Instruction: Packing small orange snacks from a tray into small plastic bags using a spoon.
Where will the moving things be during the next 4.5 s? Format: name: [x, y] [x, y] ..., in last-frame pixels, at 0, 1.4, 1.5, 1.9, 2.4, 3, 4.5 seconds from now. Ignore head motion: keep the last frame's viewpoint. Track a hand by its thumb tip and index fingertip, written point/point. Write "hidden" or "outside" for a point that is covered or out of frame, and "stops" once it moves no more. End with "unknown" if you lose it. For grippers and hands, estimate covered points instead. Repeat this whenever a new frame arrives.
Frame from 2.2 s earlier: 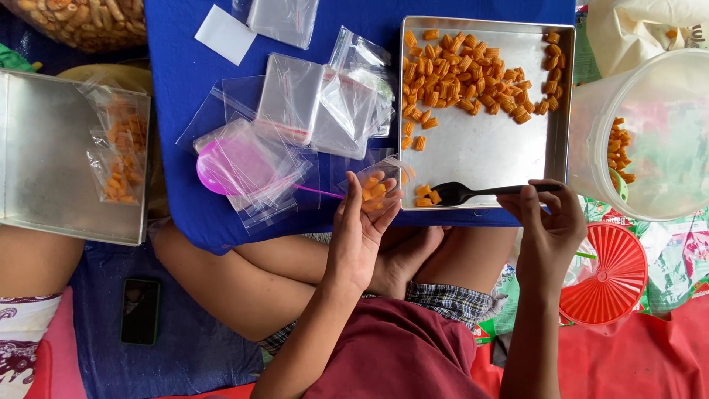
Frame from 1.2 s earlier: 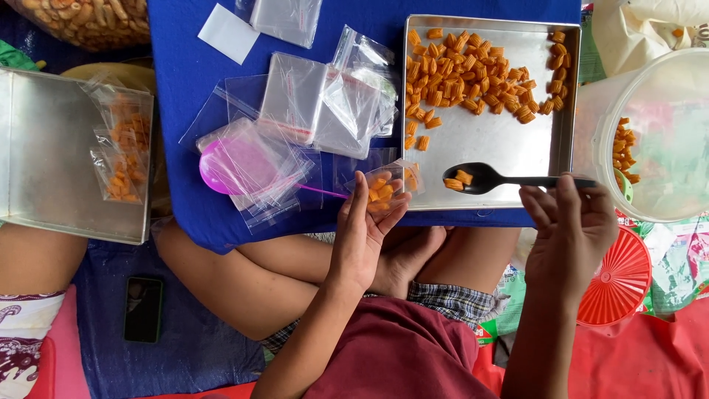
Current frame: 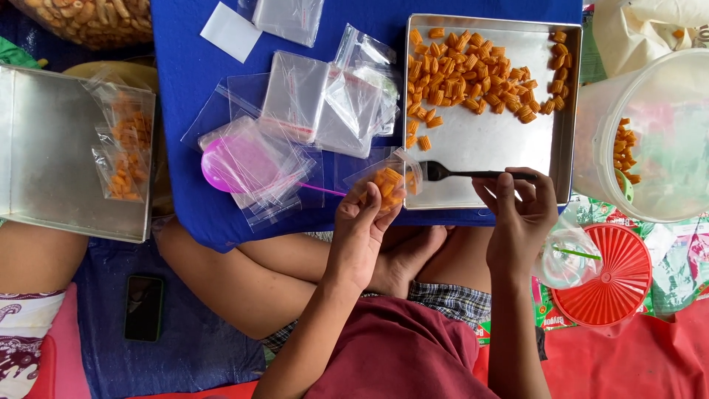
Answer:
black plastic spoon: [468, 173] [500, 180] [494, 183] [483, 190] [489, 201] [518, 203] [566, 173]
small clear plastic snack bag: [387, 183] [394, 193] [395, 193] [402, 194] [407, 195] [409, 201] [127, 196]
left hand: [371, 185]/[382, 176] [390, 193]/[400, 181] [390, 193]/[400, 181] [402, 199]/[404, 177] [410, 206]/[413, 181] [415, 219]/[408, 193] [131, 200]/[109, 192]
right hand: [506, 170]/[508, 172] [561, 180]/[564, 181] [553, 183]/[557, 179] [538, 190]/[547, 185] [541, 211]/[558, 206] [586, 219]/[605, 219] [629, 187]/[635, 184]

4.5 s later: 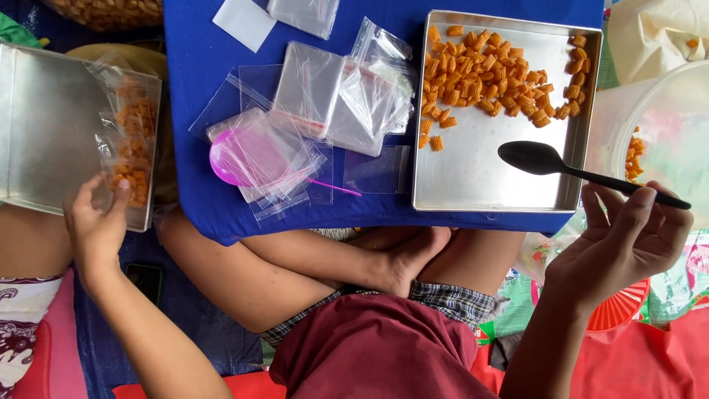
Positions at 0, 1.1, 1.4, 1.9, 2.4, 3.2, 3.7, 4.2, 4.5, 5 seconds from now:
black plastic spoon: [580, 174] [564, 175] [559, 183] [542, 200] [518, 206] [516, 211] [512, 210] [506, 210] [491, 212] [476, 223]
small clear plastic snack bag: hidden [266, 146] [334, 173] [382, 182] [395, 186] [409, 208] [407, 209] [405, 207] [404, 204] [413, 206]
left hand: [128, 187]/[105, 178] [243, 139]/[232, 133] [300, 185]/[270, 132] [378, 207]/[362, 203] [393, 211]/[401, 192] [410, 215]/[411, 196] [411, 215]/[412, 191] [413, 215]/[413, 190] [417, 215]/[418, 192] [423, 218]/[419, 187]
right hand: [646, 191]/[651, 188] [630, 188]/[625, 199] [630, 198]/[634, 193] [622, 212]/[624, 203] [591, 216]/[600, 213] [590, 222]/[602, 220] [581, 219]/[594, 215] [576, 215]/[584, 211] [547, 208]/[552, 204] [502, 220]/[503, 219]

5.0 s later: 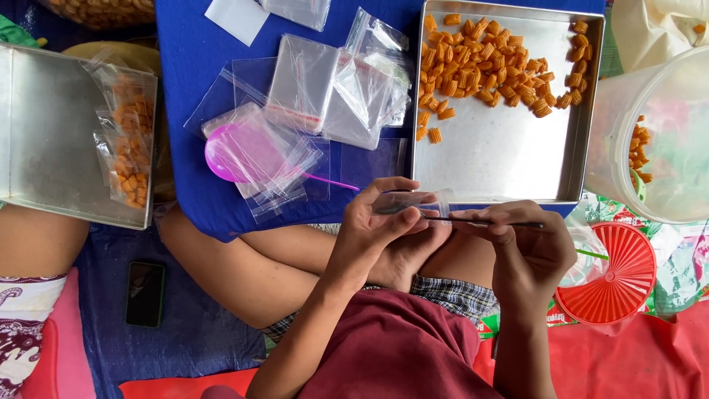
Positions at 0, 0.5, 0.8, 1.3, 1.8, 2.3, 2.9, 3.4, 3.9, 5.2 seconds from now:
black plastic spoon: [474, 221] [611, 146] [602, 138] [560, 115] [570, 151] [495, 183] [554, 153] [556, 107] [541, 113] [513, 160]
small clear plastic snack bag: [410, 204] [385, 184] [386, 183] [388, 184] [394, 183] [400, 188] [387, 181] [385, 183] [393, 179] [417, 168]
left hand: [419, 215]/[416, 184] [386, 194]/[388, 173] [387, 193]/[390, 170] [387, 191]/[389, 170] [397, 185]/[402, 168] [407, 188]/[408, 170] [388, 182]/[399, 172] [381, 183]/[397, 171] [393, 176]/[407, 162] [425, 179]/[428, 149]
right hand: [501, 217]/[502, 217] [667, 173]/[680, 176] [637, 154]/[647, 165] [606, 128]/[610, 134] [633, 163]/[636, 168] [554, 179]/[565, 177] [627, 174]/[632, 172] [601, 119]/[604, 106] [596, 124]/[596, 113] [572, 161]/[576, 146]

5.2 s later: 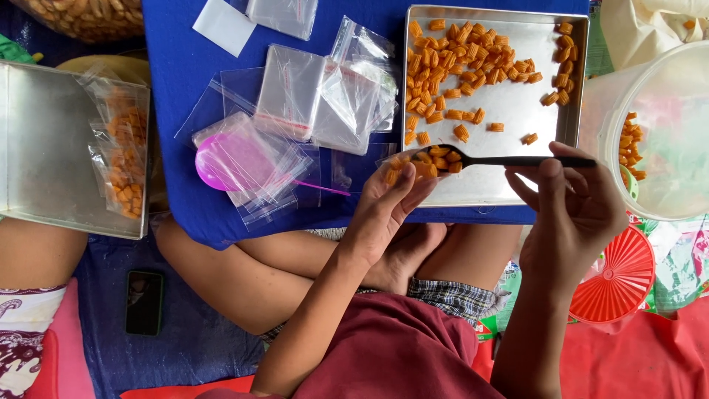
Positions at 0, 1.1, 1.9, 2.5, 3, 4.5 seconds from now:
black plastic spoon: [496, 161] [514, 167] [532, 155] [555, 154] [542, 159] [528, 155]
small clear plastic snack bag: [405, 172] [410, 177] [415, 182] [378, 172] [104, 193] [113, 202]
left hand: [412, 182]/[416, 153] [413, 182]/[421, 163] [421, 185]/[419, 170] [373, 191]/[368, 164] [127, 212]/[81, 176] [224, 149]/[211, 144]
right hand: [552, 161]/[556, 146] [578, 166]/[584, 151] [609, 156]/[606, 144] [622, 162]/[614, 155] [602, 164]/[598, 159] [584, 162]/[582, 154]

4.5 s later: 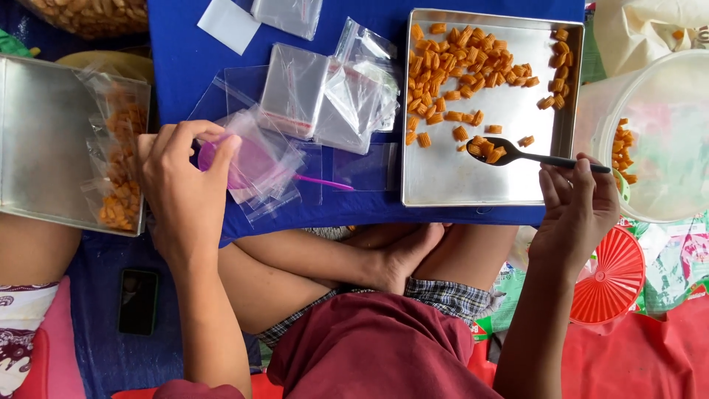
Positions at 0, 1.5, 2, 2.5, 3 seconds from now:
black plastic spoon: [532, 156] [545, 162] [511, 175] [495, 171] [476, 181]
small clear plastic snack bag: [246, 144] [379, 167] [383, 176] [392, 175] [406, 177]
left hand: [232, 145]/[219, 140] [385, 184]/[374, 149] [400, 187]/[391, 154] [410, 189]/[406, 157] [422, 195]/[417, 159]
right hand: [587, 163]/[584, 155] [612, 170]/[607, 161] [581, 175]/[576, 161] [562, 171]/[557, 159] [519, 190]/[525, 176]

